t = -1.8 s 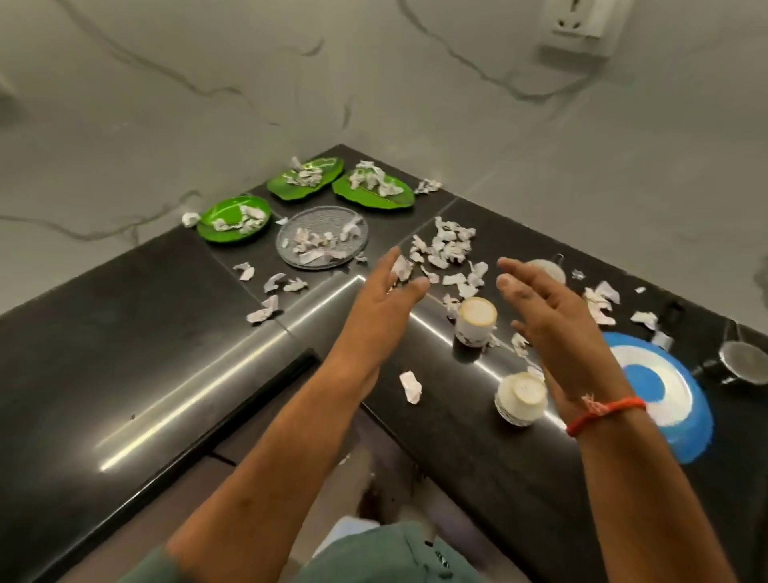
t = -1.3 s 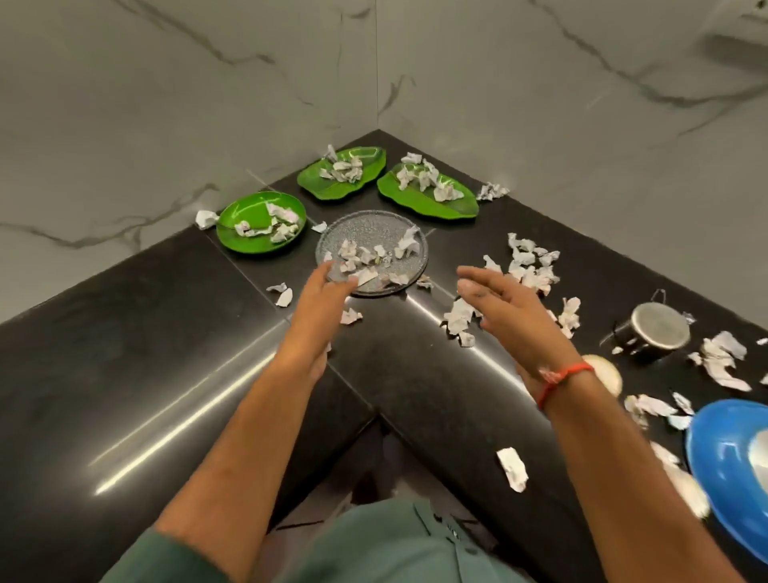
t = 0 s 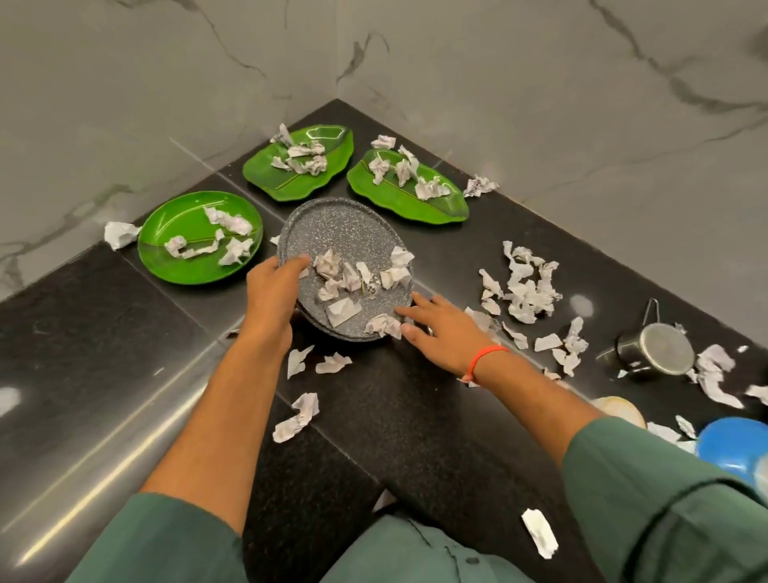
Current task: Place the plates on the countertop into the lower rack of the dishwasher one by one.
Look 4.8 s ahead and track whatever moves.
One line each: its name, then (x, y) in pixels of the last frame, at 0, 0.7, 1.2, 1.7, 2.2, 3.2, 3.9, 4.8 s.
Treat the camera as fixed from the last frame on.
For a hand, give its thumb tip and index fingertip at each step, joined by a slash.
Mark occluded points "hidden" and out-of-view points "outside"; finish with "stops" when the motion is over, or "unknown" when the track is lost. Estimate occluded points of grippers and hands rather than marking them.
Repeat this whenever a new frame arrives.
gray speckled plate: (344, 268) (343, 206) (412, 263) (496, 238) (584, 307) outside outside outside
left hand: (309, 257)/(313, 256) (316, 200)/(317, 196) (339, 243)/(348, 246) (376, 259)/(353, 247) (530, 247)/(533, 255) outside outside outside
right hand: (403, 326)/(395, 306) (435, 298)/(435, 278) (473, 271)/(459, 263) (558, 278)/(544, 290) (741, 333)/(696, 320) unknown

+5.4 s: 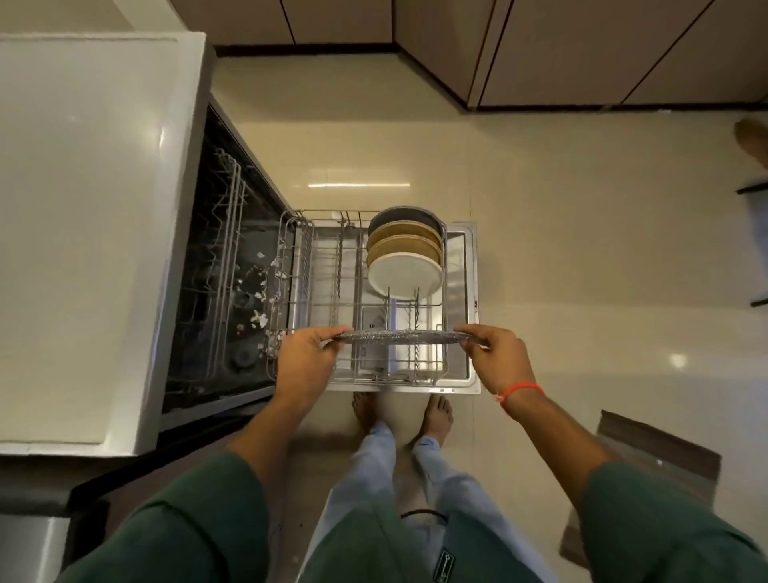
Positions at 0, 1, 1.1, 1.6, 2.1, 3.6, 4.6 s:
gray speckled plate: (403, 337) (399, 282) (401, 284) (402, 282) (402, 287) (380, 331) hidden
left hand: (339, 342)/(351, 329) (365, 279)/(366, 274) (366, 282)/(367, 276) (368, 280)/(369, 275) (380, 283)/(376, 279) (326, 315)/(314, 294) outside
right hand: (465, 345)/(455, 333) (441, 284)/(436, 283) (441, 285)/(436, 283) (440, 282)/(435, 279) (429, 285)/(430, 276) (402, 300)/(422, 271) outside

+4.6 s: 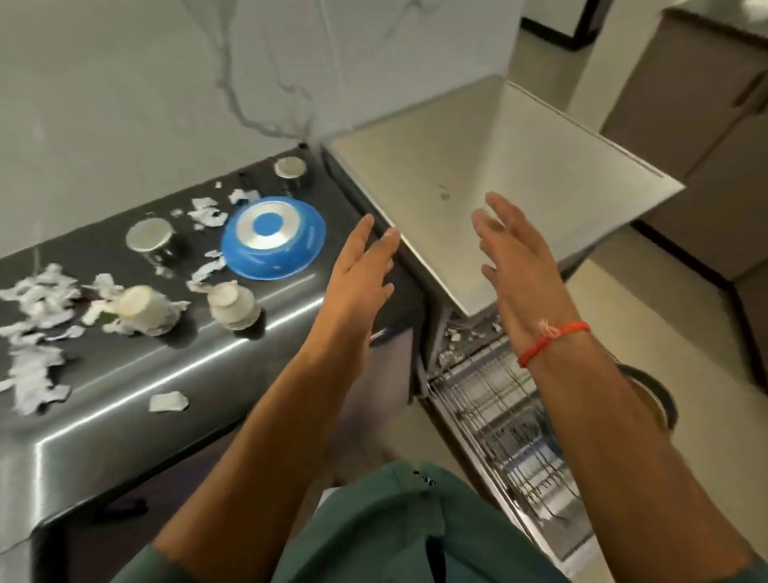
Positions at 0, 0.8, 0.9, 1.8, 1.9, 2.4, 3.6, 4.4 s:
left hand: (395, 229)/(370, 217) (21, 288)/outside outside outside outside outside outside outside
right hand: (474, 214)/(482, 191) (78, 244)/(84, 220) (40, 252)/(45, 226) outside outside outside outside outside

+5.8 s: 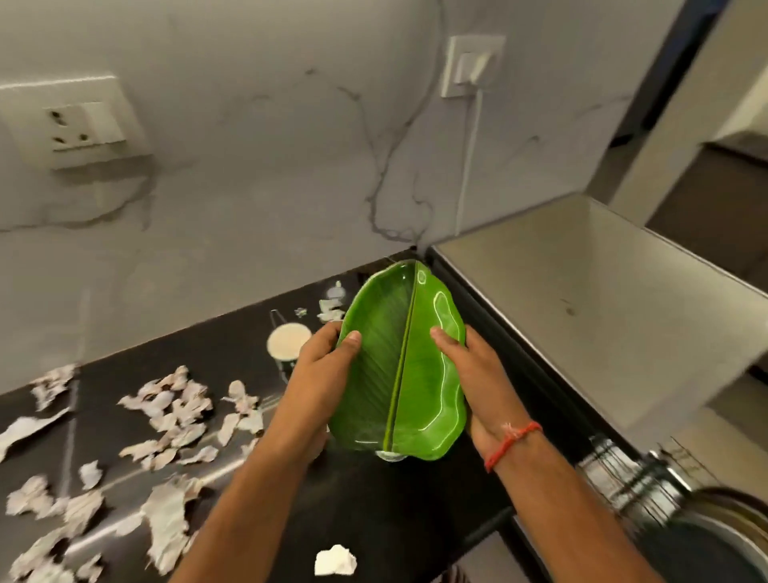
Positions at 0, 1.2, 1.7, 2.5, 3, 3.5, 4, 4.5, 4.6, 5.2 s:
green leaf-shaped plate: (400, 359) outside outside (709, 480) (687, 445) (670, 427) (665, 438) stops
left hand: (357, 336)/(372, 334) outside outside (698, 450)/(706, 453) (673, 422)/(682, 423) (650, 412)/(661, 412) (655, 421)/(664, 422) (662, 424)/(661, 418) (662, 427)/(655, 415) (716, 446)/(696, 432)
right hand: (433, 330)/(425, 321) outside outside (759, 503)/(744, 490) (720, 471)/(709, 462) (701, 449)/(692, 442) (691, 460)/(685, 456) (687, 462)/(689, 452) (688, 461)/(700, 454) (735, 462)/(741, 464)

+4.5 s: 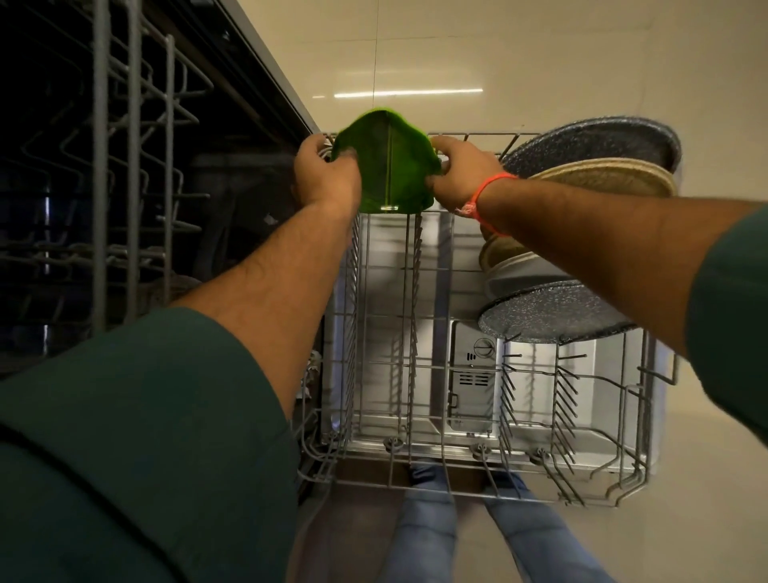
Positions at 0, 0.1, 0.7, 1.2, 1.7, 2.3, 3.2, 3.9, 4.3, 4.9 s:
left hand: (347, 155)/(340, 139) (349, 167)/(328, 146) (393, 207)/(347, 186) unknown
right hand: (431, 181)/(426, 146) (430, 183)/(439, 132) (460, 204)/(485, 154) unknown

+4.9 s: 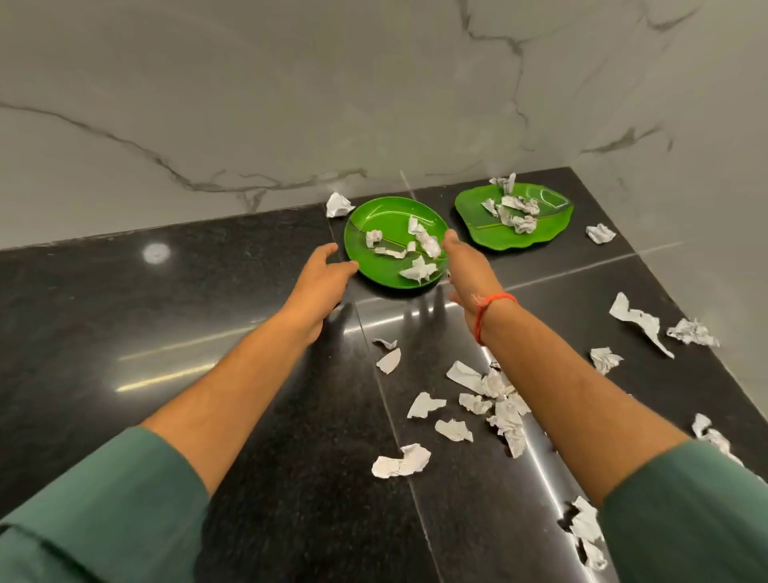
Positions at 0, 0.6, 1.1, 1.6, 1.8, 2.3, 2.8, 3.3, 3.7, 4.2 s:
round green plate: (397, 242) (405, 233) (453, 218) (549, 369) (627, 447) outside outside hidden hidden hidden
left hand: (355, 262)/(337, 245) (373, 252)/(374, 232) (385, 232)/(416, 193) (498, 291)/(490, 290) (559, 351)/(599, 361) outside outside unknown
right hand: (448, 232)/(436, 245) (456, 225)/(449, 233) (566, 201)/(510, 209) (703, 340)/(623, 322) outside/(748, 420) outside unknown

